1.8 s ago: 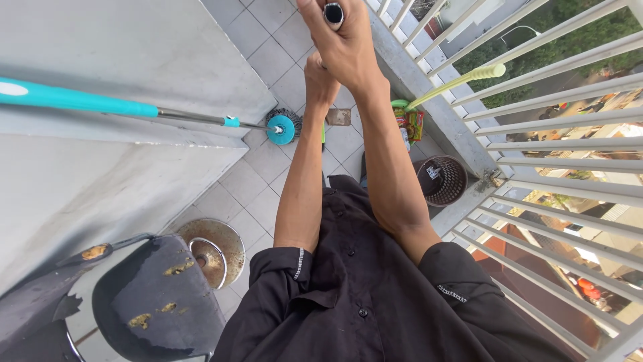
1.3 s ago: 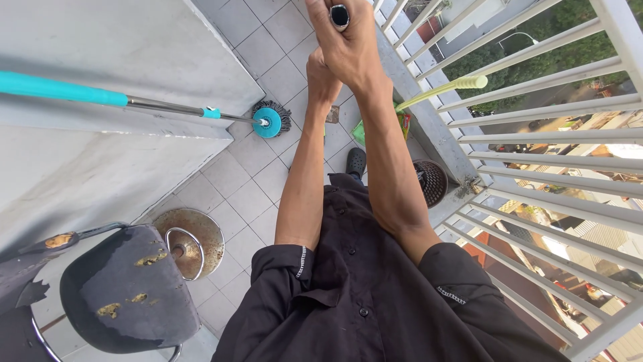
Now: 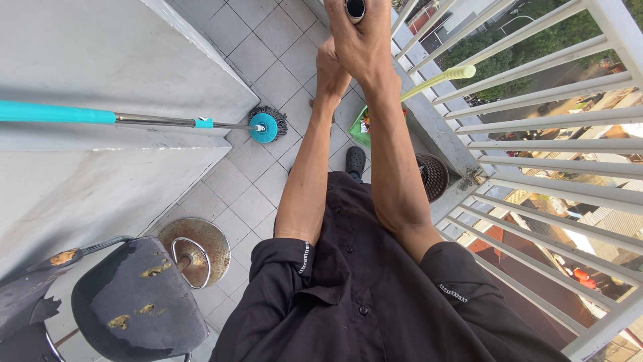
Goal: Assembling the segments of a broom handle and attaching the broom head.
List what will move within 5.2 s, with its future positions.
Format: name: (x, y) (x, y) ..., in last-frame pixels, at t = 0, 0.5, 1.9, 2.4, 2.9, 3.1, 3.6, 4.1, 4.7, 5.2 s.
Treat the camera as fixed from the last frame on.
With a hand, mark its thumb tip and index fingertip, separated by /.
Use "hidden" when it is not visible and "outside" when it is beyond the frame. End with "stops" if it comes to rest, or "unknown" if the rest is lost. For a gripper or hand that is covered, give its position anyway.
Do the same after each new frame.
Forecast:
broom with beige handle and green head: (344, 42) (343, 40) (345, 53) (356, 58) (355, 82) (358, 91) (375, 119) (392, 168) (402, 191) (393, 202)
left hand: (366, 45)/(359, 48) (363, 42)/(355, 51) (366, 49)/(360, 48) (377, 66)/(368, 70) (376, 91)/(370, 89) (378, 98)/(371, 100) (392, 118)/(384, 120) (406, 154)/(400, 155) (410, 172)/(406, 172) (407, 185)/(402, 181)
right hand: outside/(332, 10) outside/(330, 9) (330, 1)/(337, 24) (353, 1)/(357, 23) (356, 28)/(356, 53) (362, 40)/(363, 68) (387, 81)/(385, 105) (409, 145)/(407, 161) (424, 181)/(419, 195) (407, 197)/(406, 213)

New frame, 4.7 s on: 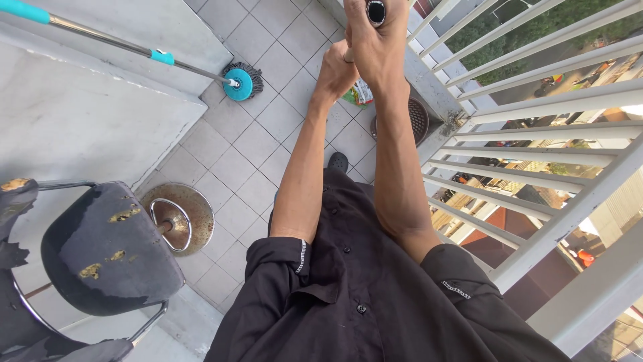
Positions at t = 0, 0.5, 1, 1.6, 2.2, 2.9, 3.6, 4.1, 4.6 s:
broom with beige handle and green head: (349, 54) (340, 67) (353, 56) (386, 39) (405, 37) (418, 30) (407, 37) (373, 59) (346, 83)
left hand: (363, 50)/(362, 57) (361, 65)/(358, 68) (370, 48)/(367, 54) (390, 29)/(390, 33) (416, 24)/(404, 27) (426, 13)/(413, 23) (418, 23)/(405, 30) (378, 42)/(377, 54) (359, 69)/(353, 85)
right hand: outside/(352, 21) (333, 10)/(340, 42) (343, 2)/(355, 23) outside/(392, 4) outside/(416, 9) outside/(451, 0) outside (376, 1)/(374, 12) (354, 29)/(372, 54)

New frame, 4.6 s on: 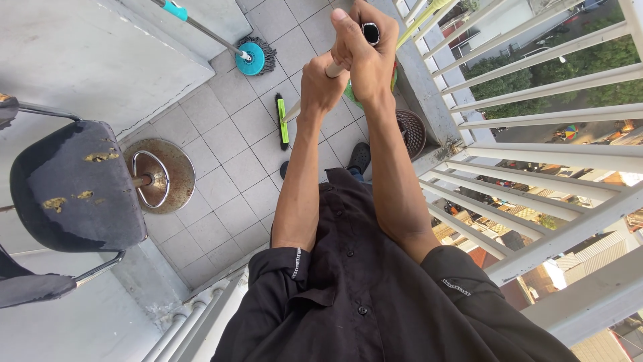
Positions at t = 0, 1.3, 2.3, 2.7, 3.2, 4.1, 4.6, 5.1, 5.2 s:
broom with beige handle and green head: (331, 70) (356, 65) (226, 54) (175, 94) (145, 142) (151, 239) (123, 291) (108, 325) (102, 327)
left hand: (350, 62)/(342, 77) (378, 58)/(366, 68) (211, 40)/(217, 43) (155, 99)/(124, 71) (114, 155)/(96, 155) (117, 270)/(99, 276) (67, 342)/(49, 352) outside outside
right hand: (341, 14)/(356, 45) (336, 18)/(360, 41) (149, 56)/(127, 29) (69, 103)/(34, 85) (44, 182)/(3, 167) (107, 300)/(81, 304) (71, 352)/(48, 354) outside outside

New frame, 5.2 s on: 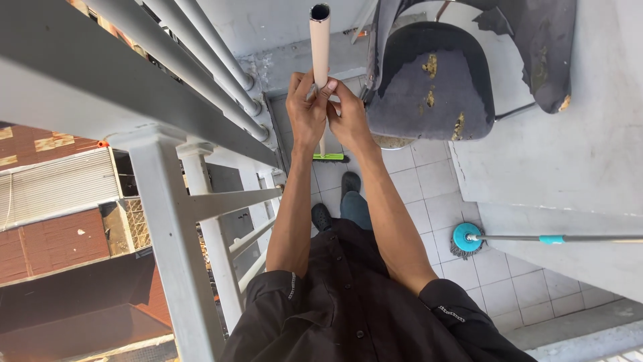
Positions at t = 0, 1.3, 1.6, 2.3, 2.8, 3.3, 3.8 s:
broom with beige handle and green head: (321, 90) outside outside outside outside outside outside
left hand: (334, 83)/(325, 66) outside outside outside outside outside outside
right hand: (326, 101)/(321, 78) outside outside outside outside outside outside

